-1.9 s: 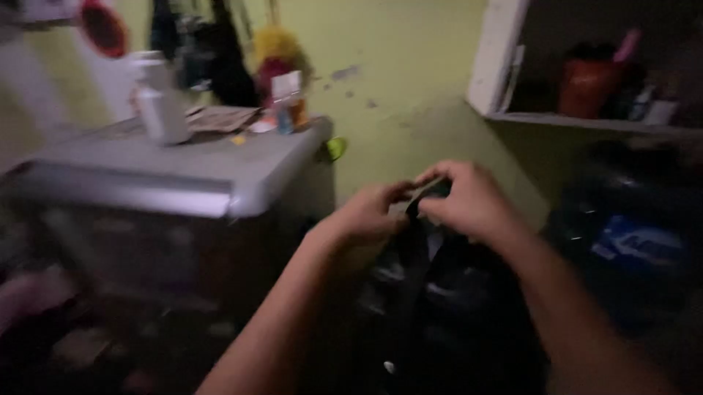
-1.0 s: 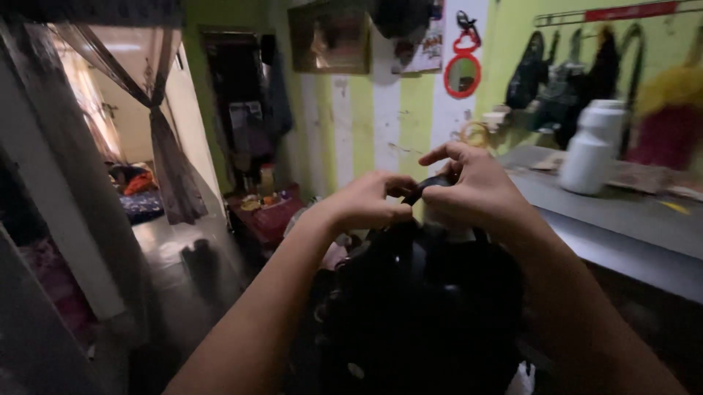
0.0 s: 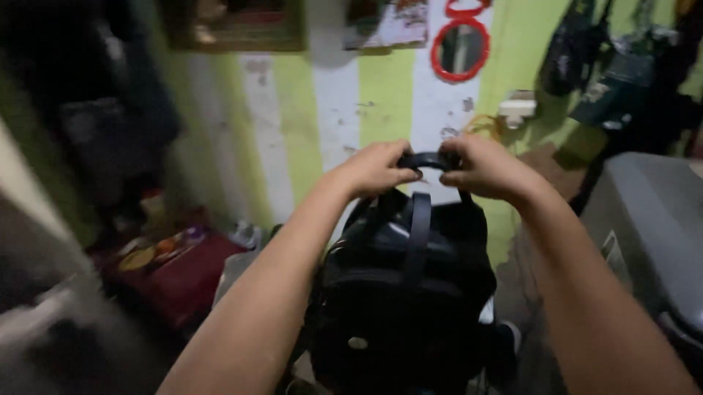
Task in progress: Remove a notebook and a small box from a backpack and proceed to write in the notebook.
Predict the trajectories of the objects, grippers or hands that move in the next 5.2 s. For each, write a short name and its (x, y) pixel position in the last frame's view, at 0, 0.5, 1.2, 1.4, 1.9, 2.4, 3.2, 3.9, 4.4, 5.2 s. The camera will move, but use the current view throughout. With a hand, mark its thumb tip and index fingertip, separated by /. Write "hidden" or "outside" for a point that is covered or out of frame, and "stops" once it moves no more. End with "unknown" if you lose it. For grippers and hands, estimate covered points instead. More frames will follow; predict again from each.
black backpack: (401, 302) (454, 242) (426, 258) (424, 259) (440, 247) (438, 250) (441, 280) (441, 286) (416, 276) (428, 279)
left hand: (417, 179)/(406, 164) (461, 141)/(453, 122) (462, 197)/(455, 187) (464, 196)/(458, 190) (476, 191)/(469, 185) (446, 212)/(456, 195) (443, 232)/(448, 225) (420, 247)/(425, 243) (415, 244)/(422, 241) (446, 220)/(439, 206)
right hand: (446, 182)/(445, 167) (485, 135)/(487, 114) (464, 187)/(472, 172) (455, 206)/(467, 209) (399, 241)/(406, 246) (395, 244)/(400, 237) (390, 267)/(394, 266) (390, 295)/(396, 291) (431, 235)/(443, 233) (505, 245)/(501, 262)

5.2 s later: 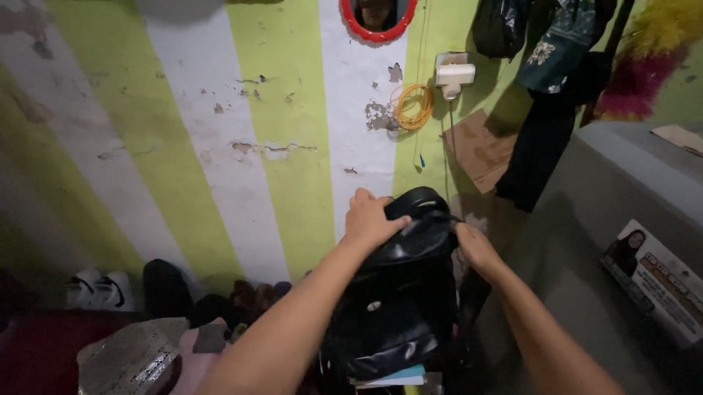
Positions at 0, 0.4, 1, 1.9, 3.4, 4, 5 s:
black backpack: (393, 291) (398, 300) (401, 292) (398, 309) (388, 303) (376, 302) (381, 308)
left hand: (410, 223)/(392, 203) (408, 198)/(402, 192) (402, 205)/(394, 199) (441, 228)/(416, 193) (434, 224)/(430, 222) (410, 217)/(398, 219) (414, 242)/(413, 223)
right hand: (457, 223)/(453, 240) (455, 239)/(450, 249) (459, 231)/(455, 228) (450, 227)/(452, 236) (450, 233)/(440, 227) (431, 237)/(421, 236) (424, 232)/(428, 230)

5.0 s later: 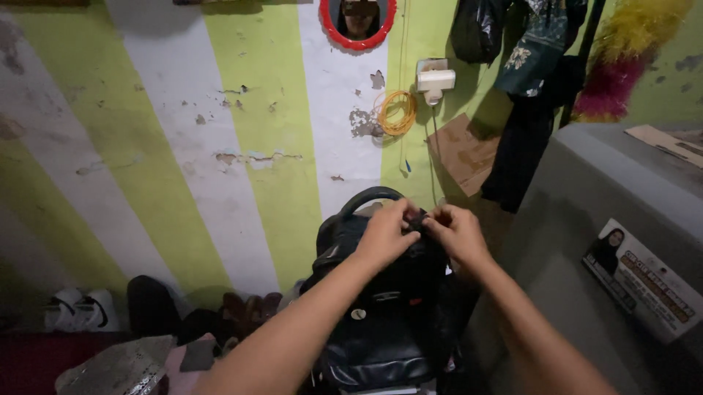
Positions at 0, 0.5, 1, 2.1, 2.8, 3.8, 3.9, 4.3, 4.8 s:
black backpack: (387, 302) (388, 288) (401, 290) (403, 328) (400, 299) (403, 295) (402, 296) (390, 281) (404, 294)
purple and red notebook: hidden hidden hidden hidden hidden hidden hidden (387, 266) (422, 246)
left hand: (418, 232)/(415, 213) (408, 219)/(399, 216) (380, 224)/(377, 222) (378, 216)/(385, 215) (415, 219)/(415, 222) (405, 232)/(422, 230) (406, 233)/(422, 231) (400, 233)/(424, 227) (422, 211)/(407, 227)
right hand: (425, 222)/(429, 221) (442, 207)/(442, 216) (467, 227)/(475, 238) (407, 309)/(411, 296) (409, 302)/(417, 304) (398, 281)/(388, 281) (402, 273)/(394, 275) (415, 267)/(413, 264) (444, 242)/(446, 231)

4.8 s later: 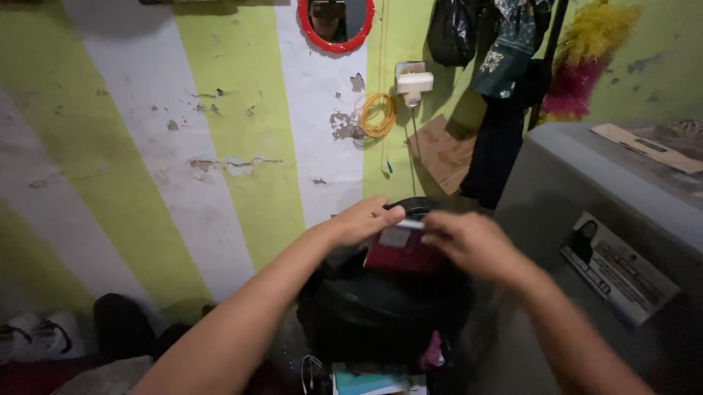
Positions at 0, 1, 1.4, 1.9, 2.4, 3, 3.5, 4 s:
purple and red notebook: (404, 248) (408, 193) (404, 166) (369, 222) (369, 226) (370, 227) (372, 226) (380, 203)
left hand: (403, 213)/(389, 229) (366, 202)/(379, 209) (357, 202)/(382, 214) (373, 217)/(393, 225) (373, 219)/(391, 229) (372, 224)/(389, 235) (372, 223)/(389, 235) (370, 213)/(385, 220)
right hand: (426, 243)/(427, 232) (452, 186)/(451, 180) (418, 186)/(416, 175) (394, 203)/(387, 216) (403, 207)/(389, 214) (404, 205)/(390, 216) (402, 204)/(388, 217) (358, 263)/(371, 207)

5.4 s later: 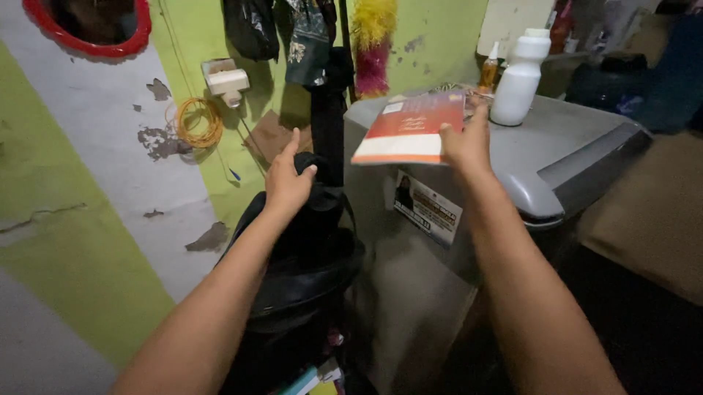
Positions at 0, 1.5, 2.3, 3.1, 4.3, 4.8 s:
black backpack: (291, 280) (271, 302) (212, 347) (267, 328) (299, 341) (292, 336)
purple and red notebook: (412, 129) (432, 128) (366, 137) stops
left hand: (313, 168)/(296, 127) (281, 192)/(259, 152) (283, 256)/(276, 216) (269, 268)/(272, 242) (246, 320)/(257, 277) (247, 309)/(261, 276)
right hand: (447, 124)/(479, 94) (388, 128)/(399, 125) (309, 315)/(301, 315) (323, 348)/(307, 340) (349, 367)/(327, 350) (337, 355)/(314, 335)

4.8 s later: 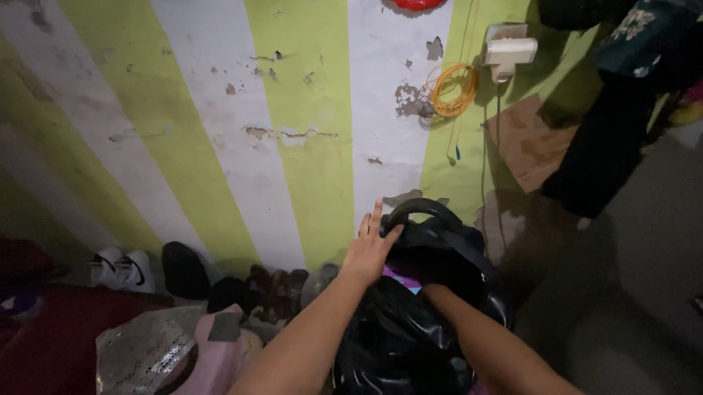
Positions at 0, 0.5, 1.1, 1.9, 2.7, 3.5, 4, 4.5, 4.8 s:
black backpack: (417, 318) (415, 307) (417, 306) (404, 315) (444, 318) (212, 368) (200, 355) (208, 361) (245, 375)
small orange and white box: hidden hidden (391, 268) (453, 231) (562, 196) (335, 171) (303, 201) (289, 261) (311, 294)
left hand: (376, 250)/(402, 226) (372, 248)/(400, 221) (379, 244)/(406, 220) (406, 219)/(400, 212) (434, 231)/(463, 203) (134, 226)/(125, 148) (122, 210)/(99, 153) (180, 268)/(172, 235) (238, 321)/(233, 298)
right hand: (440, 346)/(426, 313) (387, 261)/(380, 237) (401, 270)/(401, 260) (469, 262)/(479, 229) (559, 198)/(557, 187) (333, 169)/(327, 151) (303, 207)/(307, 189) (284, 258)/(286, 253) (307, 294)/(310, 291)

